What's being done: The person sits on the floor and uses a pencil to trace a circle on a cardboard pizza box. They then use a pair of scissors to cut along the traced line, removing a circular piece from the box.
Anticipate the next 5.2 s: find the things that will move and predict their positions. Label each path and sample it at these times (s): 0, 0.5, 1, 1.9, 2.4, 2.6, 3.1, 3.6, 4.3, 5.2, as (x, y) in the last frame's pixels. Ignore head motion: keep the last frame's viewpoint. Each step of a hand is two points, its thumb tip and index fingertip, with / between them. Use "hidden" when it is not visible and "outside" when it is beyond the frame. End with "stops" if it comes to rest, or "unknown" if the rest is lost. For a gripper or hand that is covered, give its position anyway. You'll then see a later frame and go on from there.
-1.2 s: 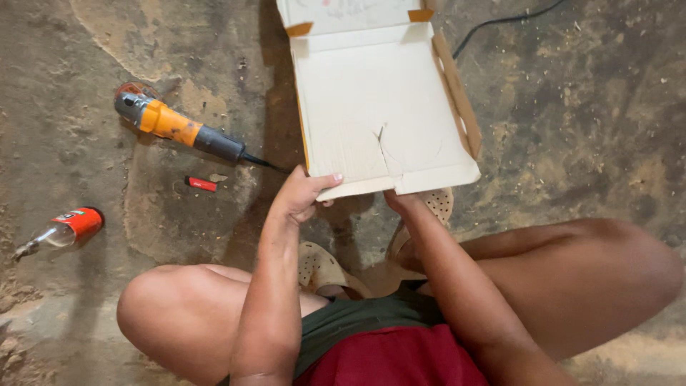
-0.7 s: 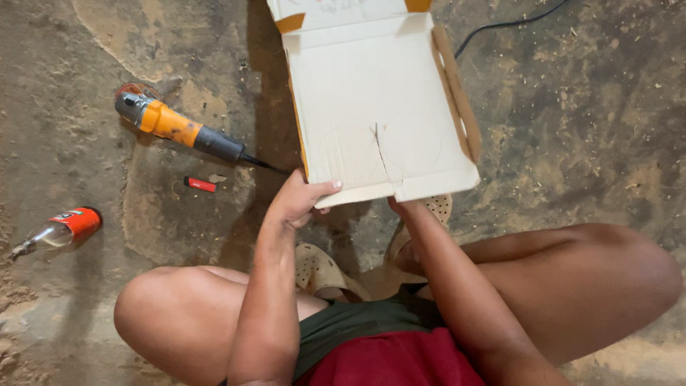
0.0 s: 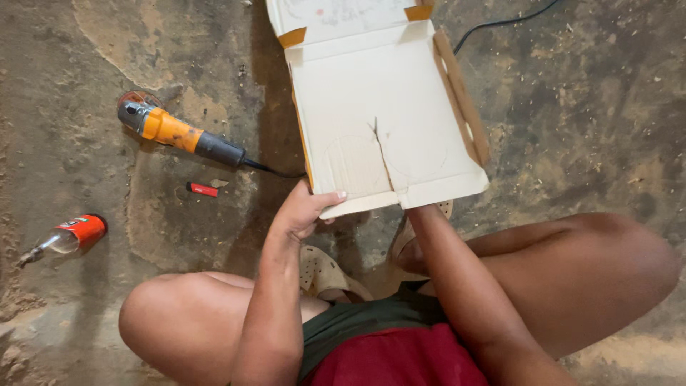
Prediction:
open cardboard pizza box: (367, 75) (351, 85) (339, 51) outside (246, 23) (256, 36) (247, 31) (268, 34) (301, 33) (298, 39)
yellow-handled scissors: (376, 131) hidden hidden (365, 136) (351, 139) (361, 138) (388, 134) (397, 127) (420, 114) (413, 109)
left hand: (342, 194)/(343, 185) (274, 149)/(295, 147) (301, 119)/(309, 112) (331, 77)/(340, 71) (281, 93)/(292, 81) (299, 104)/(298, 88) (331, 107)/(318, 90) (339, 110)/(328, 92) (363, 115)/(349, 95) (354, 113)/(335, 90)
right hand: (375, 147)/(382, 133) (386, 155)/(395, 136) (401, 138)/(416, 111) (344, 137)/(355, 149) (333, 148)/(347, 147) (344, 142)/(352, 146) (367, 132)/(374, 148) (386, 123)/(380, 139) (410, 107)/(395, 111) (405, 106)/(389, 99)

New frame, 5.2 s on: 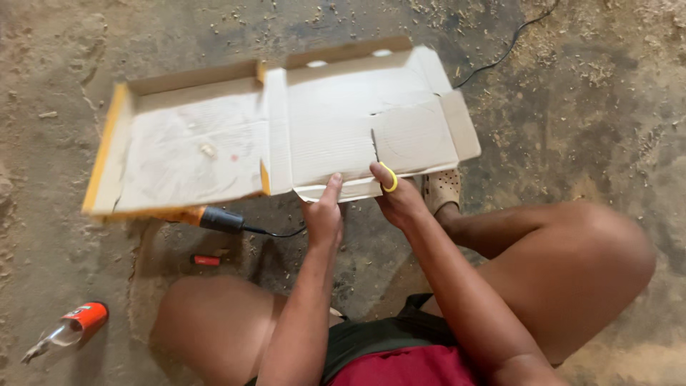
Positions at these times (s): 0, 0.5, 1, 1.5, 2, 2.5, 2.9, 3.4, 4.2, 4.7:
open cardboard pizza box: (287, 129) (298, 128) (266, 116) (298, 133) (295, 127) (291, 115) (288, 115) (266, 129) (270, 115) (288, 107)
yellow-handled scissors: (382, 167) (366, 193) (379, 189) (386, 136) (391, 130) (391, 125) (376, 146) (357, 173) (379, 152) (396, 143)
left hand: (336, 176)/(319, 161) (322, 173)/(326, 171) (332, 175)/(318, 164) (352, 183)/(336, 169) (355, 185)/(341, 172) (350, 181)/(337, 165) (348, 179)/(341, 167) (302, 172)/(302, 170) (329, 190)/(321, 174) (338, 197)/(332, 181)
right hand: (375, 166)/(362, 163) (365, 192)/(364, 189) (380, 178)/(381, 168) (380, 178)/(381, 170) (378, 172)/(380, 166) (377, 164)/(384, 146) (377, 164)/(383, 149) (349, 172)/(346, 173) (371, 148)/(363, 159) (389, 138)/(384, 155)

